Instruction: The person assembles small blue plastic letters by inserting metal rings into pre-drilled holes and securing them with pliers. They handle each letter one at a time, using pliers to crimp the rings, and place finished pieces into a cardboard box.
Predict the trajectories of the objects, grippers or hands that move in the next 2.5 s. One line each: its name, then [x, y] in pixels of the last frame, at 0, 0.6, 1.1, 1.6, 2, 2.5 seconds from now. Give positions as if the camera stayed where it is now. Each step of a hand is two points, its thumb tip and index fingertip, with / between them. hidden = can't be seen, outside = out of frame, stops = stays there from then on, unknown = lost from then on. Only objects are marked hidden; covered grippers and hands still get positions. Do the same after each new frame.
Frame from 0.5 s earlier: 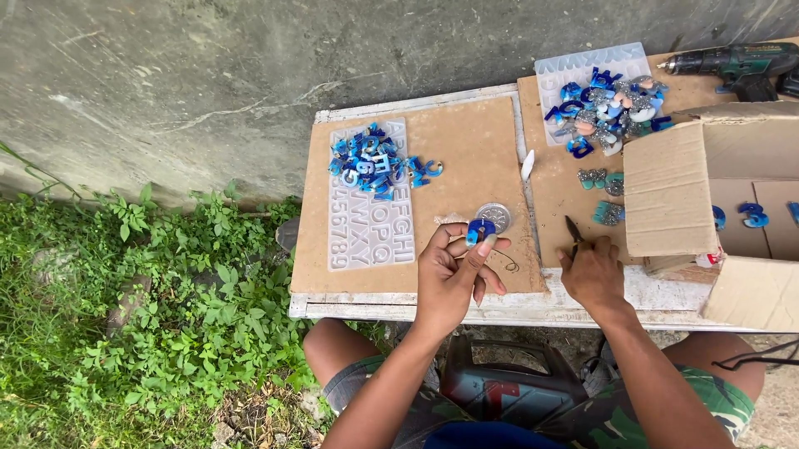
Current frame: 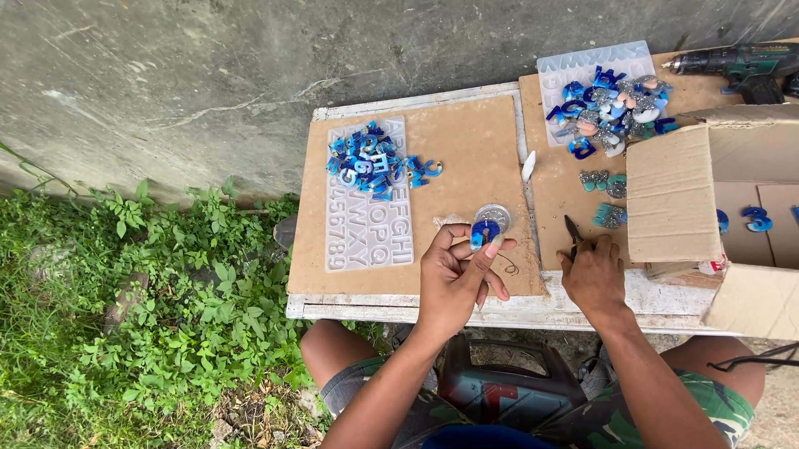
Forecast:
blue resin letter: [484, 233] [480, 242] [482, 248] [454, 233] [439, 242] [435, 248]
left hand: [493, 244]/[482, 240] [486, 252]/[474, 249] [489, 258]/[480, 253] [454, 239]/[455, 237] [440, 247]/[439, 245] [436, 254]/[435, 250]
right hand: [562, 257]/[587, 255] [561, 254]/[583, 247] [565, 253]/[584, 249] [528, 257]/[540, 250] [504, 268]/[510, 257] [513, 264]/[509, 254]

